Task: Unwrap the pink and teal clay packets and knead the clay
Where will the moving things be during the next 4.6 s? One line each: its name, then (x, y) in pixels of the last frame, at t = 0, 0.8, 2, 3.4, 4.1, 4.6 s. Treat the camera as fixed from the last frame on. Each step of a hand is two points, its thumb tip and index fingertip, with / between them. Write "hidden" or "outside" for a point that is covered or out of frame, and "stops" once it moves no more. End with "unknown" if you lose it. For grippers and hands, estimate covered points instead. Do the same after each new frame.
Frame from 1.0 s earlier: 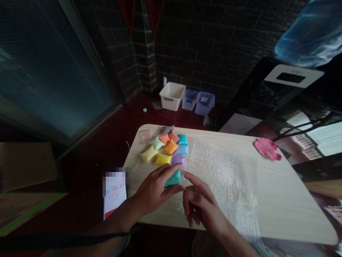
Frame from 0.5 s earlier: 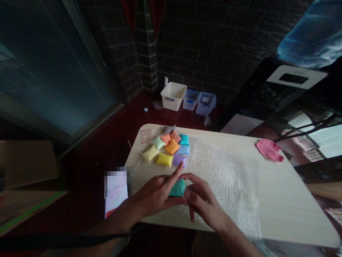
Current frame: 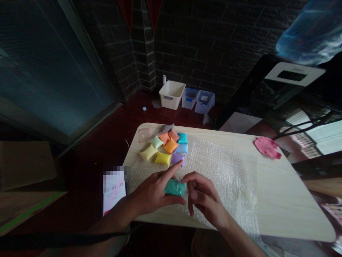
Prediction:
teal green clay packet: (175, 188) (173, 186) (172, 184) (180, 166) (182, 181) (184, 179)
left hand: (186, 205)/(182, 161) (184, 206)/(181, 161) (183, 190)/(173, 185) (177, 169)/(178, 166) (180, 180)/(182, 178) (185, 183)/(183, 168)
right hand: (190, 193)/(182, 184) (186, 187)/(179, 179) (177, 188)/(179, 192) (191, 172)/(191, 177) (185, 183)/(184, 174) (190, 177)/(189, 173)

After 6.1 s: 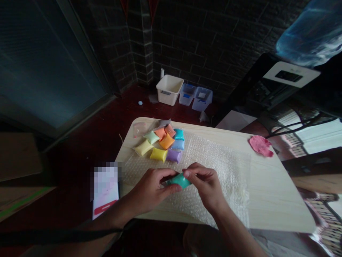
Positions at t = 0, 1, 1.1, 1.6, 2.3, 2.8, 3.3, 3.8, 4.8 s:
teal green clay packet: (181, 181) (174, 177) (173, 179) (181, 166) (179, 169) (181, 166) (181, 167) (177, 172) (172, 164)
left hand: (183, 187)/(182, 183) (174, 170)/(171, 160) (174, 170)/(170, 160) (184, 183)/(179, 184) (177, 179)/(170, 185) (183, 179)/(179, 185) (178, 178)/(174, 186) (181, 177)/(179, 176) (179, 179)/(175, 173)
right hand: (184, 173)/(184, 175) (174, 189)/(179, 201) (172, 192)/(180, 203) (180, 174)/(180, 189) (176, 180)/(178, 187) (178, 177)/(180, 187) (174, 182)/(176, 185) (172, 187)/(174, 190) (177, 177)/(178, 180)

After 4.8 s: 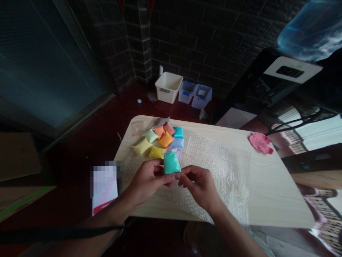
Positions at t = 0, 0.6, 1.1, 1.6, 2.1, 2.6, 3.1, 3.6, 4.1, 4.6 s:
teal green clay packet: (172, 163) (177, 171) (178, 178) (177, 180) (177, 171) (181, 167) (175, 169) (175, 176) (171, 180) (172, 178)
left hand: (179, 177)/(174, 171) (177, 190)/(178, 177) (168, 182)/(171, 183) (170, 184)/(172, 189) (177, 179)/(174, 176) (177, 174)/(176, 176) (179, 179)/(180, 175) (176, 182)/(183, 172) (175, 183)/(175, 184) (174, 179)/(177, 169)
right hand: (176, 176)/(177, 178) (173, 184)/(178, 186) (172, 189)/(173, 189) (177, 186)/(177, 195) (172, 191)/(171, 185) (175, 183)/(175, 190) (180, 179)/(178, 181) (187, 175)/(183, 175) (179, 189)/(176, 179) (177, 186)/(178, 174)

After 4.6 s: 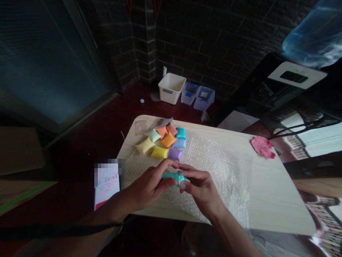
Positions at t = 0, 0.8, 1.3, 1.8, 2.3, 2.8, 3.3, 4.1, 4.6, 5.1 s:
teal green clay packet: (175, 178) (178, 168) (173, 179) (182, 177) (178, 189) (176, 184) (175, 191) (176, 189) (177, 183) (170, 184)
left hand: (177, 179)/(180, 170) (168, 162)/(169, 171) (174, 173)/(172, 178) (178, 175)/(175, 178) (179, 179)/(174, 183) (177, 175)/(179, 172) (173, 178)/(173, 181) (174, 177)/(172, 180) (179, 172)/(178, 174) (173, 172)/(174, 179)
right hand: (179, 185)/(181, 174) (191, 167)/(188, 167) (182, 175)/(180, 164) (182, 172)/(183, 172) (177, 179)/(180, 182) (175, 174)/(174, 177) (174, 177)/(173, 186) (173, 177)/(173, 181) (179, 167)/(175, 175) (173, 180)/(173, 181)

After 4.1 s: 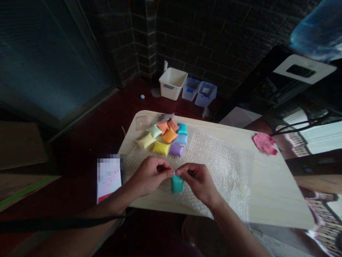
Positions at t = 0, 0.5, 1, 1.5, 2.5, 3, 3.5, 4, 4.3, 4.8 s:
teal green clay packet: (177, 183) (178, 178) (171, 179) (175, 172) (179, 153) (181, 160) (184, 167) (186, 172) (181, 175) (178, 179)
left hand: (176, 172)/(173, 175) (181, 167)/(179, 169) (174, 167)/(176, 174) (181, 174)/(181, 171) (181, 164)/(178, 171) (179, 171)/(170, 178) (177, 173)/(176, 177) (177, 173)/(177, 175) (179, 180)/(183, 169) (170, 174)/(178, 175)
right hand: (175, 172)/(175, 176) (181, 163)/(177, 170) (174, 175)/(175, 176) (178, 171)/(181, 172) (184, 162)/(184, 168) (180, 174)/(178, 183) (178, 181)/(177, 172) (182, 177)/(183, 183) (184, 176)/(180, 182) (178, 184)/(175, 175)

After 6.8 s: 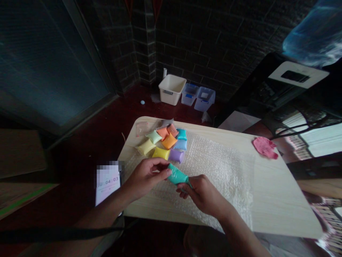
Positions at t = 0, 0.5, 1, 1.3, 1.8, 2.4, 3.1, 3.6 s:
teal green clay packet: (177, 176) (178, 171) (179, 173) (177, 171) (180, 165) (179, 168) (183, 172) (180, 178)
left hand: (173, 171)/(172, 166) (172, 167)/(170, 163) (171, 169)/(173, 165) (179, 176)/(175, 162) (181, 181)/(180, 173) (181, 185)/(168, 185) (182, 185)/(175, 192) (184, 194)/(182, 180)
right hand: (179, 184)/(179, 194) (182, 178)/(184, 186) (180, 182)/(185, 189) (174, 187)/(180, 186) (182, 178)/(181, 186) (179, 180)/(177, 189) (180, 187)/(176, 192) (175, 194)/(179, 200)

